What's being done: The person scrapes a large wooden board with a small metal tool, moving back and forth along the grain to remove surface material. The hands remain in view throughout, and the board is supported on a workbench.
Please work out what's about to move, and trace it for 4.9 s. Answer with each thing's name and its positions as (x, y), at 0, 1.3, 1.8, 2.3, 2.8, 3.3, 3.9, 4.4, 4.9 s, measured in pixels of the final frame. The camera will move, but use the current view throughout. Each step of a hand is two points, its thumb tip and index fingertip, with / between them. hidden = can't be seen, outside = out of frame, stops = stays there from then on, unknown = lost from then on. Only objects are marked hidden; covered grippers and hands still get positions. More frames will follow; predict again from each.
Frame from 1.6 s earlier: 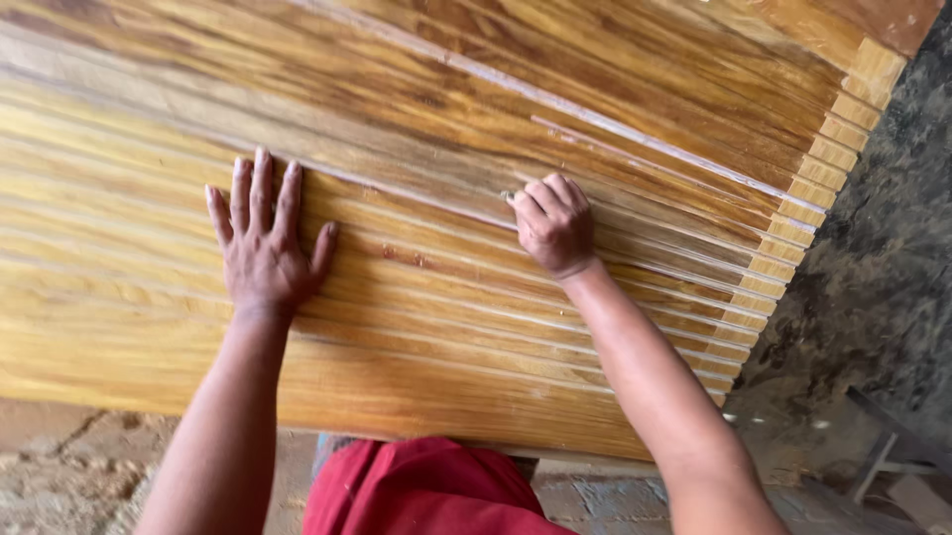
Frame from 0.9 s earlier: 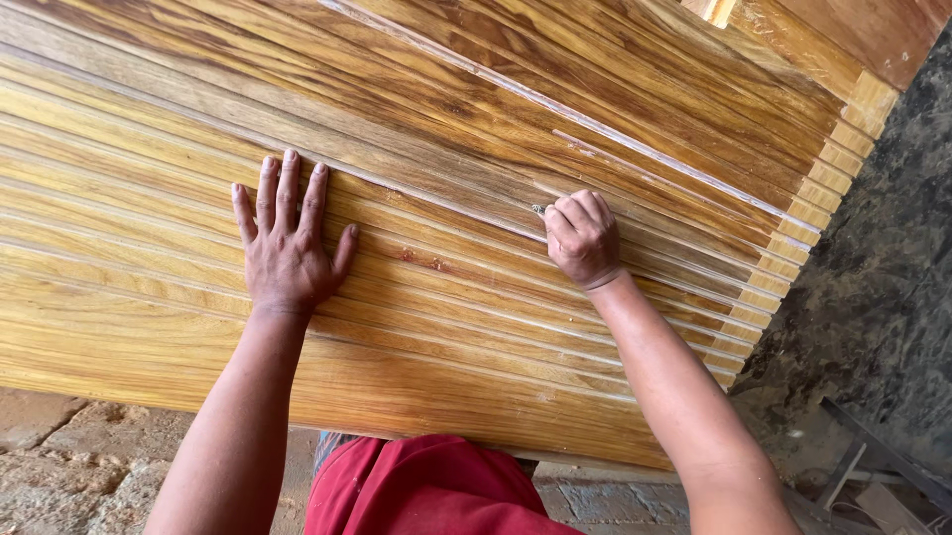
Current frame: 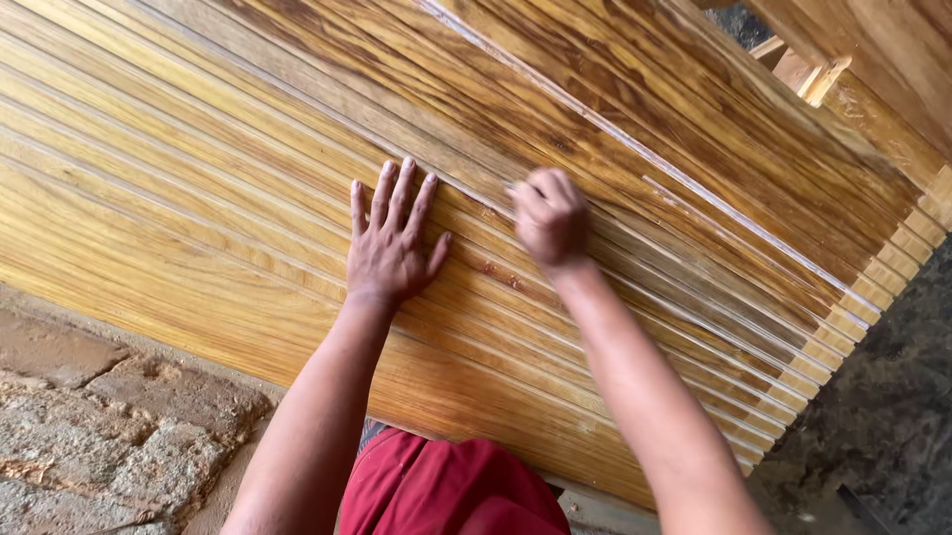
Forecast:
small gray metal scraping tool: (512, 189) (555, 214) (502, 175) (444, 143) (415, 132) (386, 108) (300, 76) (320, 78) (341, 93)
left hand: (449, 234)/(429, 170) (449, 236)/(429, 172) (439, 227)/(416, 164) (302, 150)/(256, 84) (223, 86)/(149, 28) (220, 85)/(146, 26) stops
right hand: (516, 183)/(520, 193) (550, 202)/(554, 210) (504, 177)/(506, 182) (450, 129)/(451, 143) (416, 123)/(420, 132) (374, 103)/(378, 112) (324, 85)/(324, 90) (346, 89)/(350, 104) (345, 88)/(346, 93)

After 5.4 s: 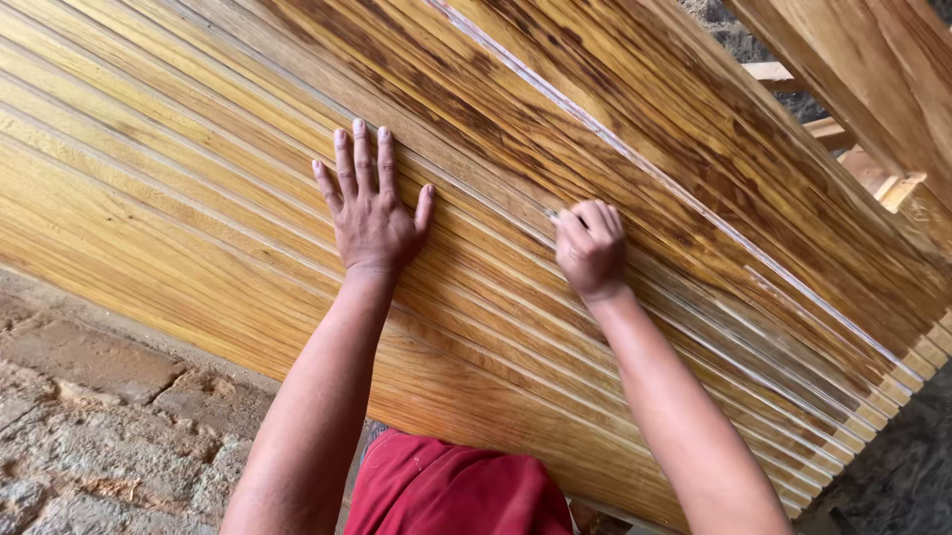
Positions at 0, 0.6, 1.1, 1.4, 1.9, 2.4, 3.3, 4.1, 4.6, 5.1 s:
small gray metal scraping tool: (553, 215) (480, 178) (459, 155) (518, 186) (470, 156) (415, 125) (337, 90) (364, 98) (234, 11) outside
left hand: (432, 182)/(381, 124) (430, 183)/(377, 123) (425, 181)/(373, 126) (417, 177)/(364, 120) (407, 170)/(354, 114) (196, 91)/(119, 19) stops
right hand: (545, 197)/(546, 204) (494, 176)/(492, 171) (478, 160)/(483, 175) (520, 189)/(524, 194) (466, 150)/(469, 153) (413, 116)/(418, 127) (348, 89)/(351, 96) (372, 88)/(374, 98) (255, 21)/(253, 28) outside

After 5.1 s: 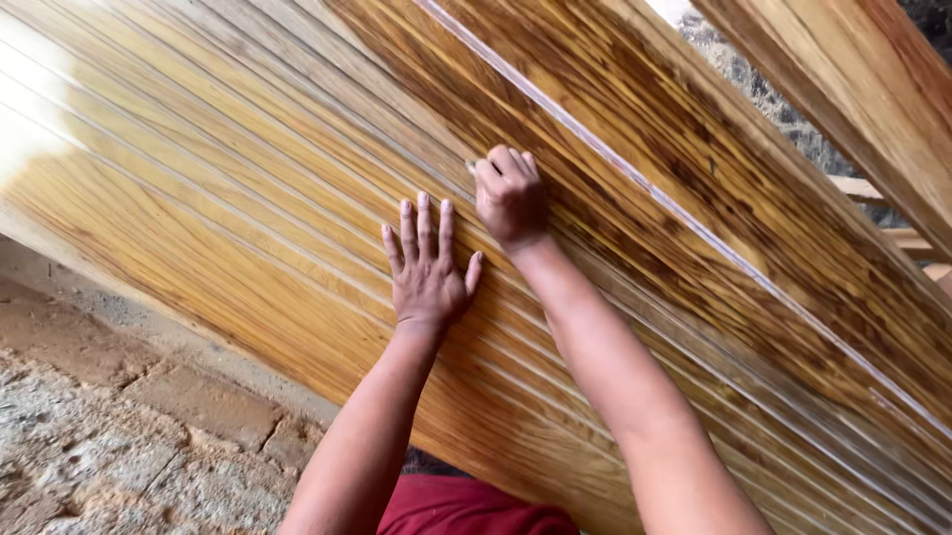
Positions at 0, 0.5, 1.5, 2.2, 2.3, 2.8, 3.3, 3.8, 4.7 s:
small gray metal scraping tool: (472, 166) (487, 169) (501, 187) (512, 202) (477, 175) (505, 193) (501, 187) (514, 200) (468, 181)
left hand: (481, 251)/(444, 198) (479, 251)/(445, 200) (483, 254)/(448, 203) (481, 254)/(447, 203) (480, 251)/(446, 200) (374, 164)/(323, 114) (363, 124)/(309, 70) (359, 128)/(307, 74) (351, 137)/(305, 82)
right hand: (496, 173)/(496, 180) (496, 182)/(497, 187) (504, 182)/(505, 191) (507, 193)/(511, 198) (472, 166)/(475, 172) (504, 183)/(508, 188) (495, 173)/(501, 183) (511, 185)/(511, 196) (574, 249)/(630, 247)

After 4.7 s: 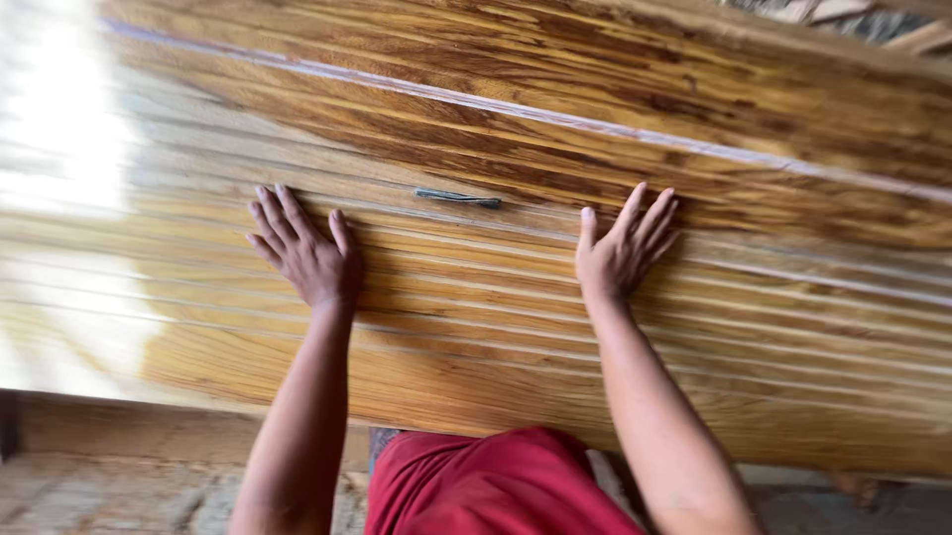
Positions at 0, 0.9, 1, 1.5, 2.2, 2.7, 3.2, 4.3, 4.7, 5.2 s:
small gray metal scraping tool: (457, 198) (483, 232) (482, 235) (493, 231) (469, 223) hidden hidden (436, 240) stops
left hand: (334, 214)/(274, 188) (478, 238)/(482, 229) (479, 238)/(480, 228) (480, 229)/(484, 226) (468, 228)/(474, 217) (417, 229)/(416, 226) (452, 235)/(455, 225) (575, 340)/(585, 279) (563, 325)/(563, 262) (579, 361)/(583, 288)
right hand: (589, 213)/(647, 188) (574, 236)/(632, 215) (574, 236)/(633, 216) (575, 235)/(632, 212) (580, 228)/(639, 206) (602, 246)/(665, 221) (608, 251)/(667, 227) (621, 275)/(658, 247) (625, 272)/(664, 245) (631, 275)/(672, 246)

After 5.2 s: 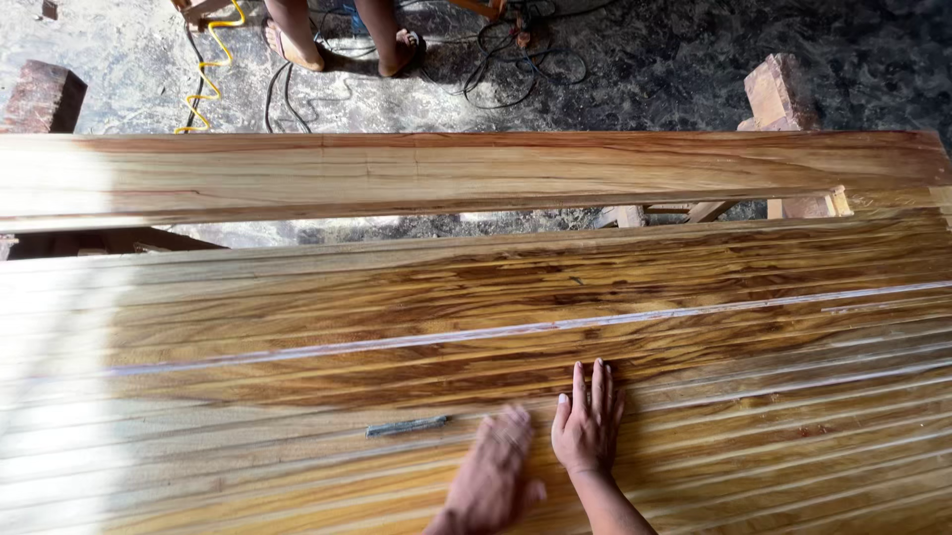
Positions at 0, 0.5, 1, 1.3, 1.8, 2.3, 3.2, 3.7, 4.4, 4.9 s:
small gray metal scraping tool: (408, 427) (408, 427) (408, 427) (354, 421) (310, 405) (282, 416) (167, 421) (132, 428) (186, 427) (227, 427)
left hand: (549, 486)/(528, 417) (348, 490)/(310, 461) (73, 525)/outside (76, 522)/outside (103, 488)/(27, 520) (108, 494)/(30, 526) (118, 495)/(42, 527) (109, 495)/(31, 531) (121, 495)/(38, 529) (126, 492)/(42, 526)
right hand: (561, 392)/(579, 358) (543, 382)/(560, 350) (437, 415)/(443, 386) (366, 425)/(366, 423) (319, 396)/(319, 399) (287, 406)/(288, 407) (178, 415)/(189, 423) (159, 428)/(160, 429) (190, 423)/(187, 426) (233, 421)/(232, 423)

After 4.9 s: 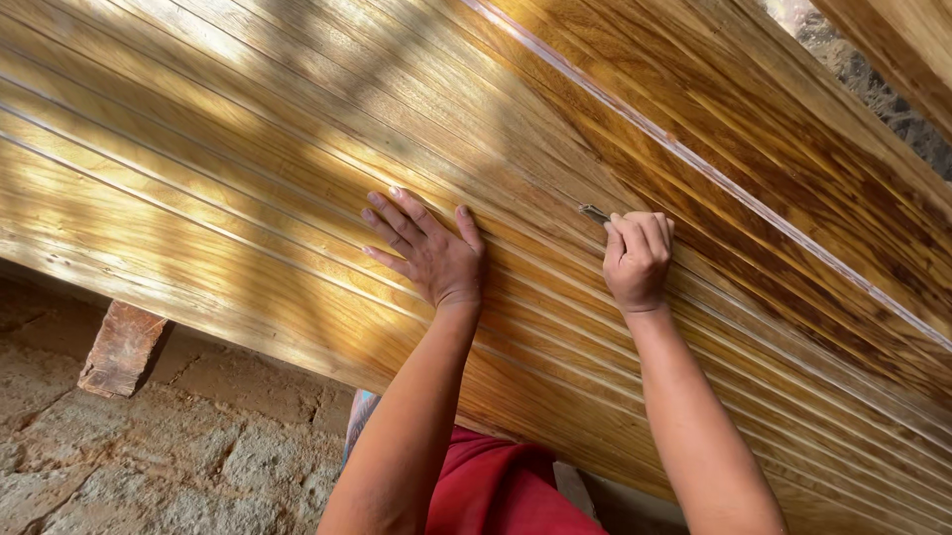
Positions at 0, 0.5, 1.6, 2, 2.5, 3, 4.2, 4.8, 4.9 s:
small gray metal scraping tool: (598, 215) (573, 193) (558, 191) (511, 165) (501, 159) (499, 164) (615, 260) (521, 196) (468, 172)
left hand: (458, 209)/(390, 195) (477, 211)/(411, 185) (366, 124)/(290, 99) (358, 127)/(285, 102) (363, 127)/(285, 103) (366, 128)/(288, 103) (366, 127)/(296, 107) (374, 130)/(300, 109) (376, 135)/(302, 112)
right hand: (605, 214)/(606, 216) (575, 190)/(576, 191) (562, 187)/(563, 189) (520, 165)/(520, 167) (507, 153)/(510, 159) (507, 156)/(510, 160) (612, 237)/(615, 247) (526, 187)/(528, 201) (493, 173)/(495, 190)

